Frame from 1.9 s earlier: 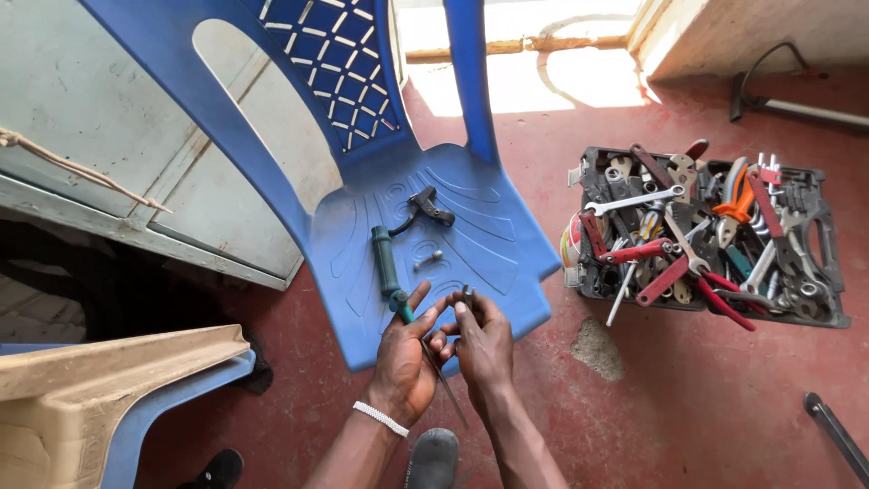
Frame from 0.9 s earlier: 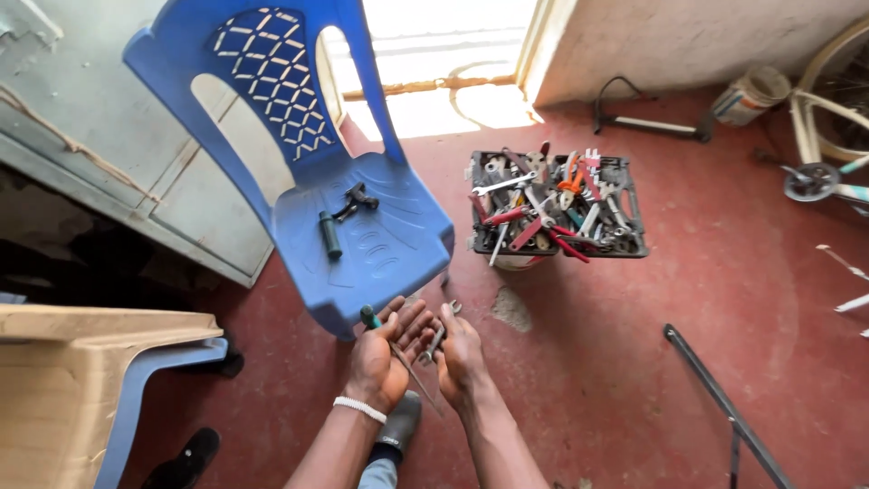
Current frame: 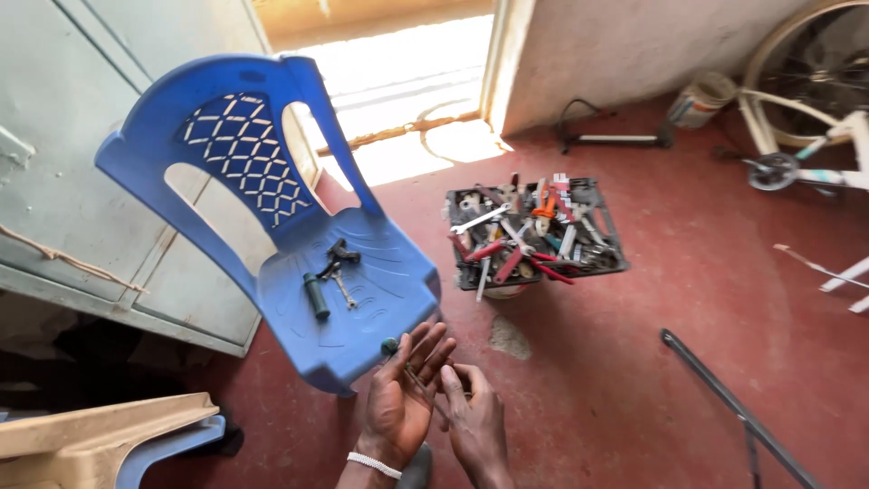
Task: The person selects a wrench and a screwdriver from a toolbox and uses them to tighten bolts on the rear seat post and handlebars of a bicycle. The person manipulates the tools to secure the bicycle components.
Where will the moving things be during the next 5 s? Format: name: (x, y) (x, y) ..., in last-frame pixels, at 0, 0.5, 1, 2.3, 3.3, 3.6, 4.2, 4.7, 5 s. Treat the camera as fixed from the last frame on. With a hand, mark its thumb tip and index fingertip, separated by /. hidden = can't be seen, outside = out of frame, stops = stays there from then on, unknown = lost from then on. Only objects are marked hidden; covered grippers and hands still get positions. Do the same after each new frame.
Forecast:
teal T-handle hex key: (399, 360) outside hidden hidden hidden hidden hidden hidden hidden
left hand: (405, 337)/(427, 327) outside unknown

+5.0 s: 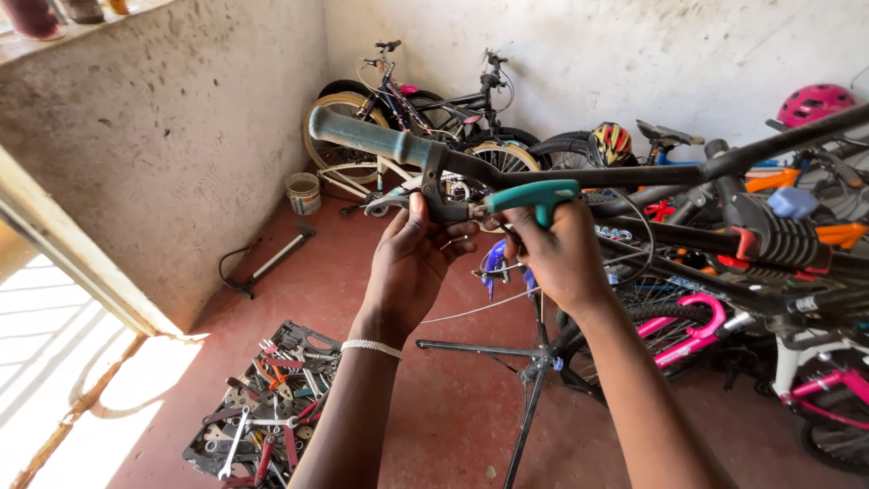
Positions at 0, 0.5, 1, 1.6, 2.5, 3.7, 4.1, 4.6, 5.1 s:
teal T-handle hex key: (536, 200) (510, 202) (504, 193) (495, 201) (514, 204) (509, 245) (520, 249) (541, 261) (560, 234)
black bicycle handlebar with grey-green grip and brake lever: (591, 178) (597, 175) (600, 175) (597, 176) (600, 176) (590, 179) (606, 179) (624, 175) (630, 177)
left hand: (419, 201)/(441, 203) (457, 199)/(460, 187) (454, 190)/(473, 192) (450, 193)/(472, 194) (452, 197)/(467, 190) (418, 192)/(433, 175) (371, 164)/(405, 141) (465, 237)/(454, 283) (501, 232)/(501, 232)
right hand: (495, 192)/(489, 232) (488, 208)/(498, 242) (478, 196)/(479, 228) (482, 207)/(494, 240) (481, 208)/(490, 247) (485, 237)/(485, 239) (494, 235)/(494, 234) (517, 255)/(514, 255) (525, 247)/(530, 274)

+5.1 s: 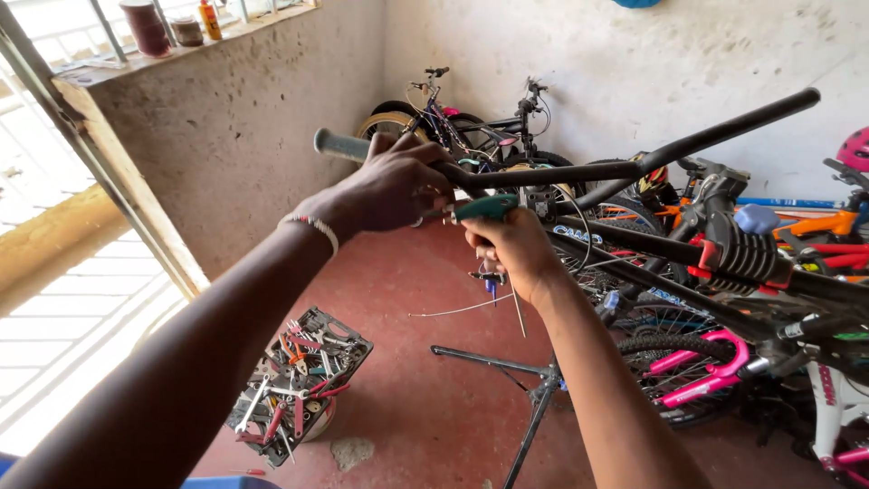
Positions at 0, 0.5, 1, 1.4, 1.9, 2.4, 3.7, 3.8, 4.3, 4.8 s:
teal T-handle hex key: (489, 211) (463, 189) (457, 185) (468, 185) (460, 181) (454, 192) (404, 249) (397, 250) (398, 252) (399, 256)
black bicycle handlebar with grey-green grip and brake lever: (563, 174) (544, 171) (532, 170) (529, 171) (534, 172) (533, 172) (519, 171) (520, 172) (514, 172) (506, 171)
black brake cable: (588, 234) (588, 234) (588, 234) (588, 234) (588, 234) (588, 234) (588, 234) (588, 234) (588, 234) (536, 241)
left hand: (444, 207)/(445, 207) (431, 185)/(436, 186) (427, 180)/(427, 183) (429, 185)/(430, 181) (430, 184)/(434, 183) (423, 186)/(432, 191) (341, 180)/(391, 147) (346, 177)/(399, 151) (358, 211)/(403, 194) (354, 216)/(401, 200)
right hand: (459, 218)/(464, 241) (434, 191)/(438, 201) (431, 190)/(434, 197) (444, 184)/(442, 198) (433, 183)/(438, 199) (429, 195)/(433, 203) (389, 245)/(387, 250) (379, 242)/(380, 246) (385, 237)/(382, 236) (391, 232)/(394, 234)

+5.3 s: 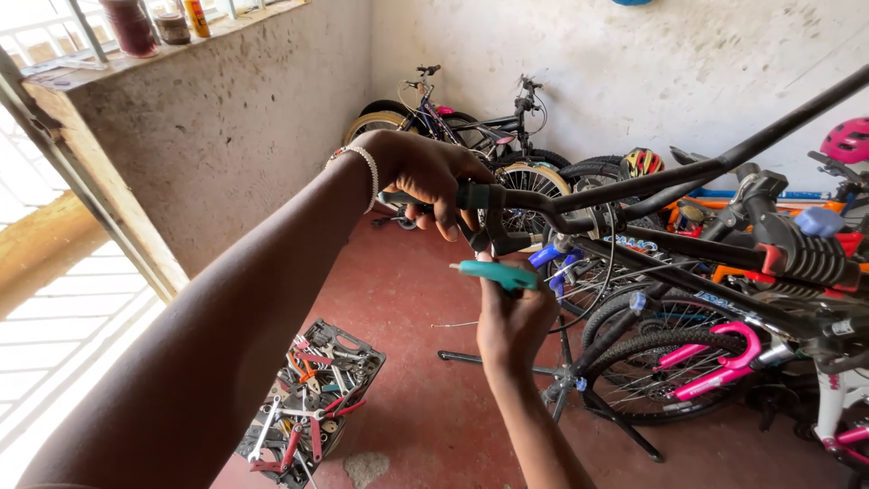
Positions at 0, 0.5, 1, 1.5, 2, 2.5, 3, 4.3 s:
teal T-handle hex key: (501, 276) (510, 271) (507, 272) (508, 283) (517, 275) (484, 295) (499, 298) (477, 276)
black brake cable: (612, 255) (595, 252) (589, 247) (586, 254) (596, 259) (602, 263) (596, 270) (598, 273)
right hand: (478, 258)/(484, 270) (479, 262)/(484, 279) (475, 259)/(470, 272) (480, 267)/(478, 276) (492, 262)/(488, 271) (478, 270)/(479, 277) (490, 271)/(489, 263) (471, 261)/(474, 262)

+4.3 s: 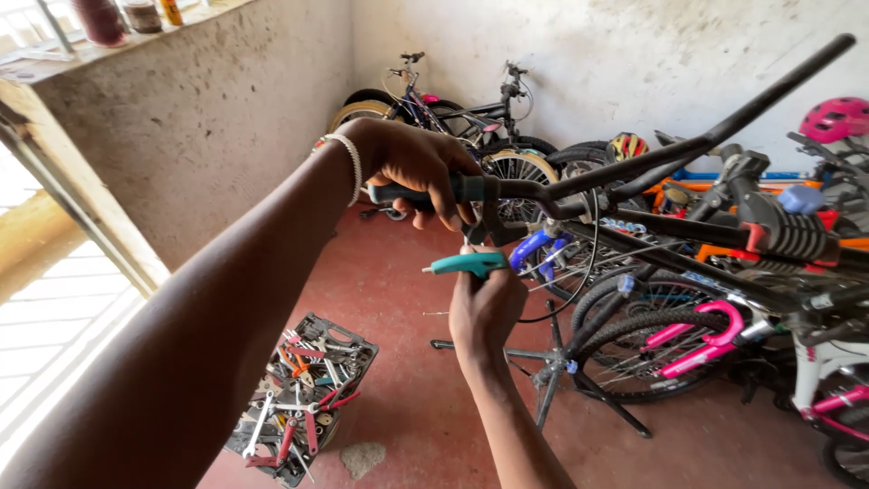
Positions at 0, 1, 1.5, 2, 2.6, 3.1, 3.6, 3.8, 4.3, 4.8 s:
teal T-handle hex key: (471, 265) (613, 288) (724, 198) (711, 178) (633, 228) (658, 277) (664, 294) (663, 290) (671, 289) (669, 294)
black bicycle handlebar with grey-green grip and brake lever: (618, 170) (637, 160) (643, 157) (647, 148) (656, 166) (666, 158) (675, 161) (666, 168) (658, 179) (661, 179)
black brake cable: (593, 258) (585, 337) (679, 217) (634, 204) hidden hidden hidden hidden hidden hidden
left hand: (453, 230)/(474, 211) (466, 216)/(492, 216) (485, 225)/(503, 203) (497, 233)/(507, 216) (545, 276)/(539, 238) (558, 293)/(594, 256) (574, 309)/(617, 257) (574, 305)/(618, 254) (576, 317)/(621, 261) (601, 321)/(633, 252)
right hand: (466, 249)/(469, 250) (589, 289)/(581, 312) (726, 197)/(714, 200) (703, 182)/(712, 181) (642, 192)/(654, 194) (610, 288)/(651, 257) (669, 294)/(645, 296) (662, 284)/(638, 317) (662, 287)/(640, 291) (660, 294)/(639, 278)

